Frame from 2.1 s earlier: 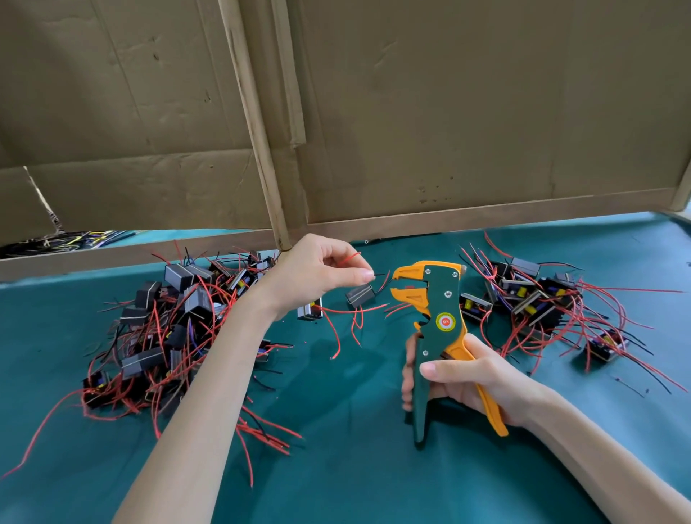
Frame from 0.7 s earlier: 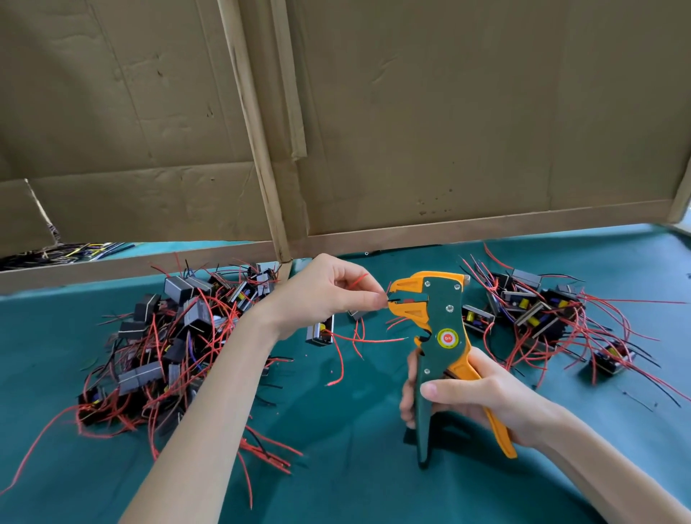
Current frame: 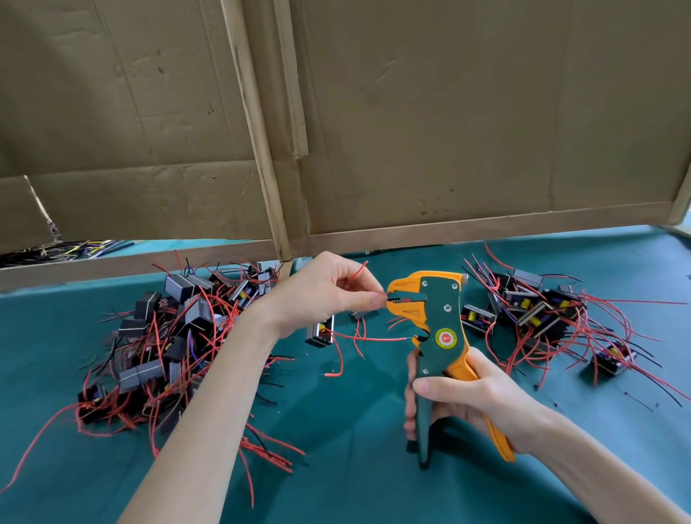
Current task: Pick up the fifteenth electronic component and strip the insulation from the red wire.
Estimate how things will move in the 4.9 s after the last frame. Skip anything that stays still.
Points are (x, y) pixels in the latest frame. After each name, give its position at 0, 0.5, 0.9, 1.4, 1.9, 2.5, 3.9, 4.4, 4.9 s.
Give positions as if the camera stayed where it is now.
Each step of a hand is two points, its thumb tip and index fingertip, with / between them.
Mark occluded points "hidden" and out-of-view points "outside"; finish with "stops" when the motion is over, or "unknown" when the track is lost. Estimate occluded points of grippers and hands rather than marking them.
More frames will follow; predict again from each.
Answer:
green and orange wire stripper: (444, 340) (452, 331) (452, 326) (447, 330) (450, 330) (447, 334) (457, 321) (451, 321) (461, 319)
black component with red wires: (320, 333) (338, 341) (332, 340) (337, 323) (345, 333) (339, 339) (334, 327) (484, 246) (535, 280)
left hand: (384, 301)/(383, 305) (377, 280)/(375, 291) (364, 275)/(357, 301) (373, 268)/(381, 287) (386, 276)/(386, 290) (397, 289)/(396, 303) (361, 276)/(368, 283) (486, 199)/(499, 198) (454, 243)/(475, 240)
right hand: (410, 391)/(408, 383) (407, 374)/(427, 393) (413, 370)/(409, 367) (410, 373)/(402, 367) (411, 372)/(405, 365) (407, 379)/(403, 372) (417, 362)/(407, 358) (419, 369)/(406, 356) (423, 350)/(412, 347)

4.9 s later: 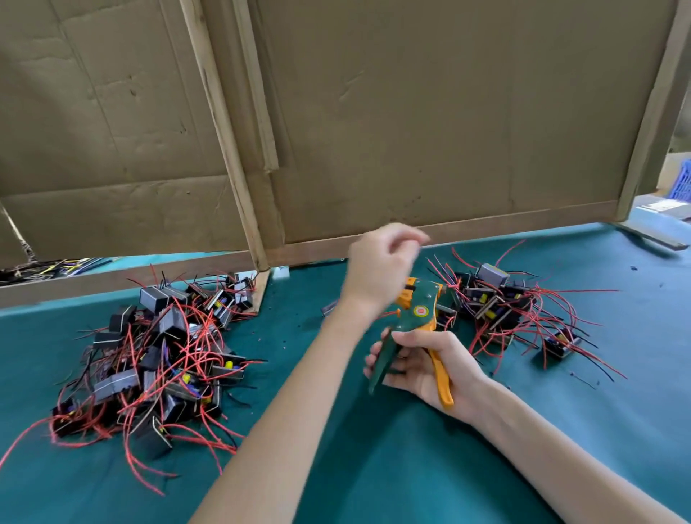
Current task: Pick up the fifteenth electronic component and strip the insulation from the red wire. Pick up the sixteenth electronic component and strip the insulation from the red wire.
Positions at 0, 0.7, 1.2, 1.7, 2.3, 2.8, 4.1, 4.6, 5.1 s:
green and orange wire stripper: (419, 314) (421, 318) (415, 321) (408, 332) (403, 344) (401, 347) (411, 329) stops
black component with red wires: (330, 309) (325, 325) (321, 338) (303, 332) (292, 337) (294, 337) (314, 334) (302, 347) (289, 360)
left hand: (408, 245)/(427, 241) (337, 314)/(338, 315) (354, 294)/(353, 301) (348, 299)/(350, 305) (343, 313)/(345, 321) (342, 316)/(350, 321) (323, 280)/(330, 301) (344, 283)/(346, 294) (327, 291)/(340, 290)
right hand: (385, 346)/(376, 344) (389, 351)/(379, 346) (386, 365)/(374, 360) (380, 386)/(369, 377) (380, 401)/(370, 391) (373, 402)/(368, 393) (378, 371)/(371, 370) stops

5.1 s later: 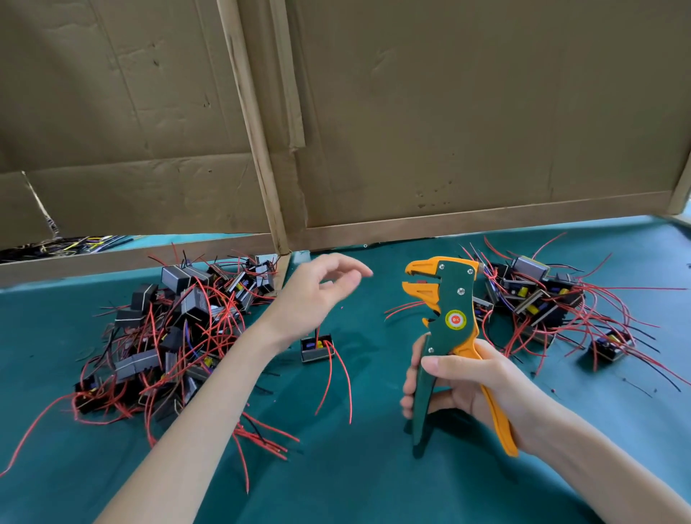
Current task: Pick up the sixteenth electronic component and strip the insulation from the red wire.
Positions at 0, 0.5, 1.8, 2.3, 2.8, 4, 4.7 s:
green and orange wire stripper: (453, 322) (451, 324) (449, 327) (448, 332) (448, 335) (445, 328) (471, 321)
black component with red wires: (316, 349) (316, 349) (345, 307) (351, 311) (348, 320) (341, 319) (538, 241)
left hand: (357, 276)/(372, 276) (285, 294)/(279, 311) (368, 276)/(373, 281) (382, 288)/(389, 291) (385, 293)/(391, 299) (366, 291)/(375, 293) (509, 214)/(507, 204)
right hand: (413, 368)/(406, 363) (412, 371)/(406, 365) (413, 373)/(404, 366) (415, 386)/(406, 378) (413, 387)/(405, 381) (402, 382)/(393, 373) (427, 365)/(403, 352)

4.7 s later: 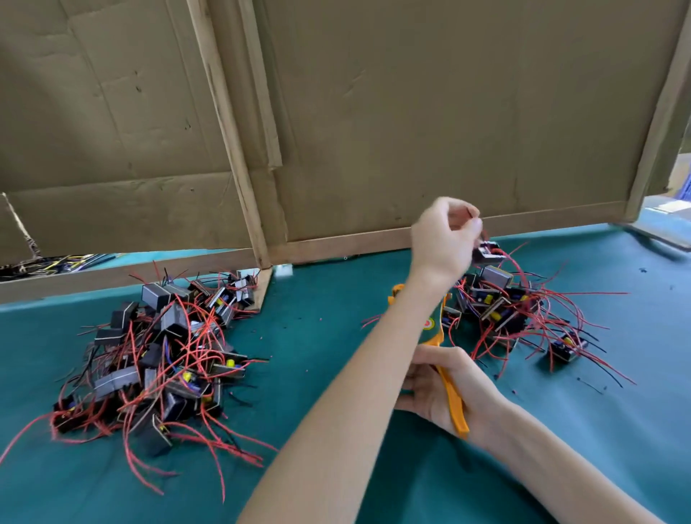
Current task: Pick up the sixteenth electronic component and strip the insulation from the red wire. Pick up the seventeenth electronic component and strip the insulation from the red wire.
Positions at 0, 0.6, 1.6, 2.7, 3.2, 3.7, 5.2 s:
green and orange wire stripper: (432, 328) (412, 325) (416, 327) (419, 327) (420, 326) (412, 331) (402, 351)
black component with red wires: (488, 254) (481, 273) stops
black component with red wires: (219, 299) hidden (258, 256) (311, 363) (313, 351) (316, 337) (294, 339)
left hand: (466, 229)/(465, 220) (228, 292)/(232, 278) (257, 262)/(261, 256) (329, 365)/(339, 355) (347, 359)/(345, 360) (342, 303)/(341, 306) (346, 312)/(348, 318)
right hand: (392, 372)/(372, 360) (383, 369)/(371, 360) (395, 367)/(375, 365) (395, 373)/(376, 366) (398, 371)/(376, 363) (390, 378)/(372, 374) (371, 409)/(362, 395)

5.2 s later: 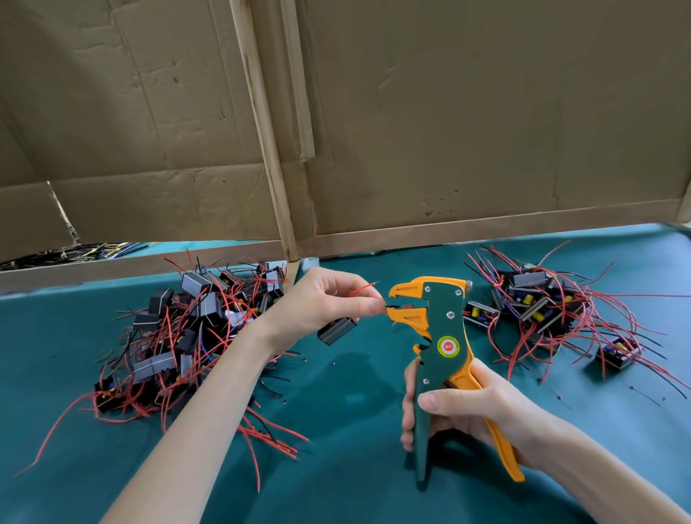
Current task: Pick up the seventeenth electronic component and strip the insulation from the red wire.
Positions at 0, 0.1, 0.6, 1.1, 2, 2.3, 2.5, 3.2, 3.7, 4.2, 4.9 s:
green and orange wire stripper: (446, 348) (446, 349) (452, 352) (460, 327) (459, 326) (453, 330) (456, 330) (448, 345) (451, 351) (442, 342) (441, 337)
black component with red wires: (337, 330) (337, 330) (336, 328) (356, 353) (358, 351) (356, 330) (355, 329) (340, 338) (334, 338) (335, 339) (440, 244)
left hand: (385, 305)/(388, 311) (386, 307)/(388, 312) (385, 304)/(386, 309) (383, 322)/(388, 323) (378, 321)/(376, 324) (382, 302)/(388, 305) (386, 293)/(394, 299) (391, 303)/(398, 314) (391, 304)/(397, 314) (385, 304)/(388, 316) (436, 186)/(452, 188)
right hand: (413, 406)/(402, 391) (413, 407)/(404, 392) (409, 408)/(414, 402) (422, 371)/(410, 368) (423, 374)/(412, 370) (422, 382)/(408, 373) (425, 383)/(408, 376) (410, 406)/(402, 391) (412, 409)/(413, 403) (411, 383)/(400, 387) (430, 350)/(400, 362)

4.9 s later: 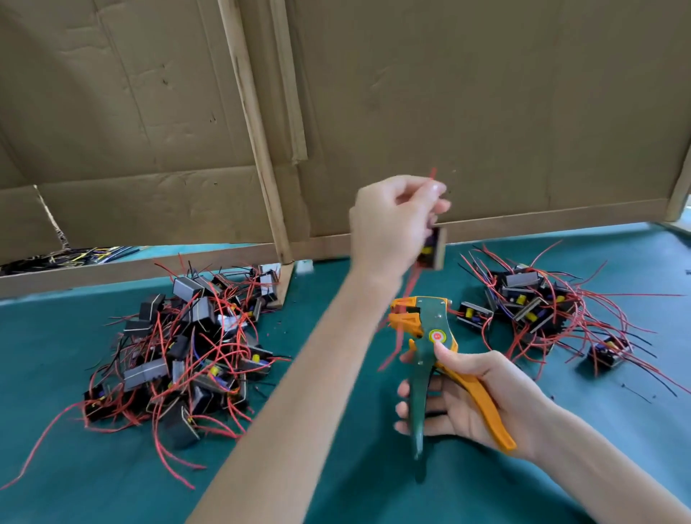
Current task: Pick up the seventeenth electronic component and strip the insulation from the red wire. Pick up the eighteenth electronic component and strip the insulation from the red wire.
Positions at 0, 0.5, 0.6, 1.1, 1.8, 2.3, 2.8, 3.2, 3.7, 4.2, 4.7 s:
green and orange wire stripper: (435, 339) (438, 337) (437, 336) (434, 336) (445, 332) (451, 328) (450, 328) (448, 330) (441, 340) (439, 351) (438, 353)
black component with red wires: (431, 248) (522, 287) stops
black component with red wires: (267, 285) (267, 285) (267, 285) (301, 294) (351, 307) (368, 355) (367, 358) (362, 347) (334, 344) (317, 347) (314, 346)
left hand: (428, 189)/(443, 191) (420, 251)/(407, 234) (344, 266)/(340, 250) (275, 287)/(262, 272) (348, 313)/(351, 247) (377, 333)/(370, 329) (378, 336)/(370, 334) (371, 317)/(372, 316) (375, 304)/(375, 313) (380, 309)/(379, 322) (373, 312)/(376, 323)
right hand: (424, 353)/(395, 366) (425, 349)/(399, 366) (427, 347)/(400, 364) (424, 347)/(397, 364) (430, 344)/(406, 356) (436, 343)/(412, 353) (436, 344)/(412, 355) (428, 346)/(410, 358) (405, 393)/(393, 366) (406, 415)/(399, 385) (405, 418)/(403, 385)

